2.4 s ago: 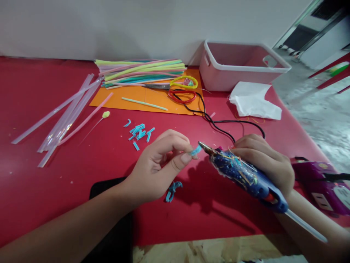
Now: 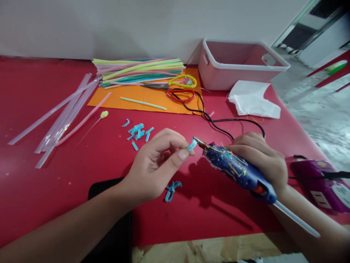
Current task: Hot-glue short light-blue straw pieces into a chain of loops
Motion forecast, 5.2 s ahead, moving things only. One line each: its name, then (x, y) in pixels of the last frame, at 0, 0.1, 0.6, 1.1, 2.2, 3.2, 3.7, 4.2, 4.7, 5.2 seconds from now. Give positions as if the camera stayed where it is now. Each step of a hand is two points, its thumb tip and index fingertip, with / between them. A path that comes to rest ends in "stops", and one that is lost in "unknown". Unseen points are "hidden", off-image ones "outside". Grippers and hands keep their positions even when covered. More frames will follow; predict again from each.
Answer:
blue hot glue gun: (241, 171) (240, 169) (239, 176) (239, 175) (240, 172) (241, 170) (209, 148) (207, 146) stops
short light-blue straw piece: (192, 145) (193, 145) (191, 143) (192, 143) (191, 143) (196, 147) (193, 147) (207, 165) (213, 173) (205, 153)
left hand: (190, 151)/(192, 160) (189, 150)/(193, 159) (186, 148)/(189, 157) (188, 148)/(190, 157) (190, 147)/(187, 156) (191, 151)/(191, 160) (187, 154)/(187, 164) (196, 173)/(199, 176) (204, 183)/(210, 179) (196, 162)/(203, 164)
right hand: (227, 157)/(220, 156) (227, 156)/(220, 154) (228, 160)/(220, 159) (227, 159)/(219, 157) (229, 157)/(222, 156) (230, 155)/(222, 154) (226, 152)/(216, 138) (217, 170)/(213, 161) (211, 176)/(206, 165) (231, 145)/(221, 135)

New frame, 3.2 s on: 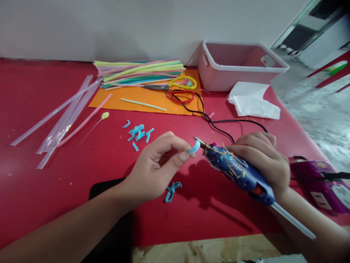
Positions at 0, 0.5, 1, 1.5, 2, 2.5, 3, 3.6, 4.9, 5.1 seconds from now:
blue hot glue gun: (240, 171) (209, 149) (207, 147) (207, 147) (207, 147) (210, 151) (247, 180) (242, 183) (246, 183) (242, 187)
short light-blue straw piece: (195, 148) (193, 148) (206, 166) (213, 174) (205, 154) (179, 130) (188, 136) (189, 137) stops
left hand: (191, 151)/(191, 161) (187, 154)/(187, 165) (196, 174)/(199, 176) (204, 183)/(209, 180) (196, 162)/(202, 165) (180, 138)/(176, 146) (186, 147)/(185, 152) (187, 149)/(184, 155) stops
right hand: (230, 156)/(222, 155) (226, 153)/(215, 139) (217, 171)/(212, 162) (210, 177)/(205, 166) (231, 146)/(220, 136) (228, 156)/(217, 142) (226, 168)/(231, 167) (223, 172)/(225, 169) (225, 171)/(227, 169) (223, 174)/(223, 171)

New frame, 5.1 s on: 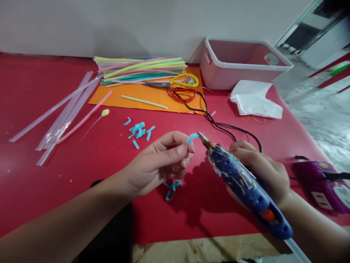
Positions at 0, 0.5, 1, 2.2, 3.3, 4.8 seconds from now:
blue hot glue gun: (246, 186) (245, 186) (247, 185) (215, 155) stops
short light-blue straw piece: (192, 137) (192, 137) (190, 134) (203, 151) (213, 175) (174, 164)
left hand: (191, 148)/(187, 155) (190, 149)/(188, 155) (188, 144)/(185, 150) (195, 160)/(199, 164) (203, 183)/(211, 185) (187, 211)/(182, 157)
right hand: (225, 173)/(225, 170) (225, 175)/(226, 169) (225, 173)/(228, 168) (227, 155)/(219, 148) (209, 177)/(206, 169) (230, 160)/(223, 154)

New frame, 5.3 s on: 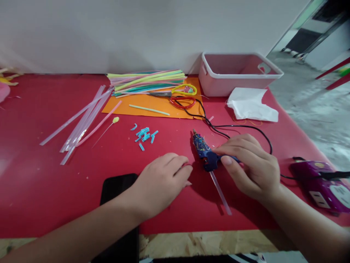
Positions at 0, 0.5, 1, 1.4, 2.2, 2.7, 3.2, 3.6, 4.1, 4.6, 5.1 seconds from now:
short light-blue straw piece: (155, 133) (167, 140) (183, 148) (199, 156) (205, 159) (203, 161) (201, 163) (199, 163) (203, 162) stops
left hand: (188, 176)/(188, 167) (158, 134)/(154, 133) (153, 113)/(154, 113) (193, 157)/(195, 150) (192, 147)/(201, 146) (199, 164)/(199, 165) (197, 165)/(196, 167) (195, 166)/(196, 170) (197, 167)/(196, 172) (198, 171)/(196, 178) (198, 172)/(196, 179)
right hand: (222, 157)/(215, 154) (224, 155)/(219, 153) (221, 158)/(215, 152) (210, 166)/(208, 159) (213, 160)/(210, 160) (207, 162)/(206, 162) (206, 161)/(205, 161) (204, 161)/(203, 162) (204, 162)/(207, 160) (206, 164)/(206, 165) (205, 161)/(206, 164)

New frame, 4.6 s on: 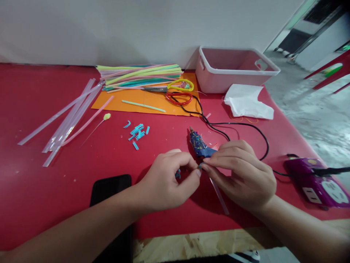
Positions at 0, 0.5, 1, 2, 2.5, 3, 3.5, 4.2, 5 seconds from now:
blue hot glue gun: (203, 150) (203, 150) (203, 150) (203, 150) (203, 150) (203, 150) (203, 150) (238, 173) (231, 170)
short light-blue straw piece: (200, 167) (201, 164) (201, 166) (201, 167) (201, 169) (197, 159) (174, 131) (182, 136) (184, 138)
left hand: (195, 172)/(194, 179) (195, 172)/(194, 180) (195, 174)/(193, 181) (194, 173)/(191, 180) (194, 176)/(194, 185) (192, 167)/(190, 176) (174, 136)/(176, 142) (178, 144)/(177, 154) (180, 146)/(178, 155)
right hand: (204, 164)/(204, 166) (204, 161)/(205, 164) (203, 167)/(206, 167) (202, 166)/(205, 169) (205, 172)/(207, 173) (238, 144)/(235, 153) (225, 157)/(212, 142) (221, 165)/(222, 161) (217, 171)/(216, 159)

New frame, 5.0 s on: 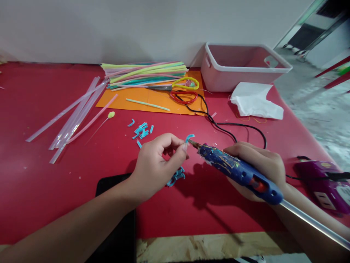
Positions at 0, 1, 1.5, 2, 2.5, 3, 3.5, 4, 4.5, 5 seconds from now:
blue hot glue gun: (240, 172) (243, 172) (247, 178) (250, 177) (253, 182) (254, 183) (255, 185) (254, 182) (251, 179) (248, 181)
short light-blue straw piece: (189, 137) (191, 138) (195, 138) (197, 141) stops
left hand: (185, 145)/(184, 155) (186, 146)/(185, 156) (190, 146)/(191, 157) (194, 148)/(197, 156) (195, 148)/(197, 153) (196, 150)/(196, 155) (194, 149)/(193, 154) (192, 151)/(192, 160) stops
right hand: (223, 172)/(223, 160) (227, 167)/(227, 161) (226, 170)/(226, 164) (227, 169)/(228, 164) (227, 169)/(229, 164) (231, 168)/(230, 164) (231, 169)/(230, 165) (232, 169)/(231, 164) (232, 168)/(230, 163) (230, 168)/(227, 164)

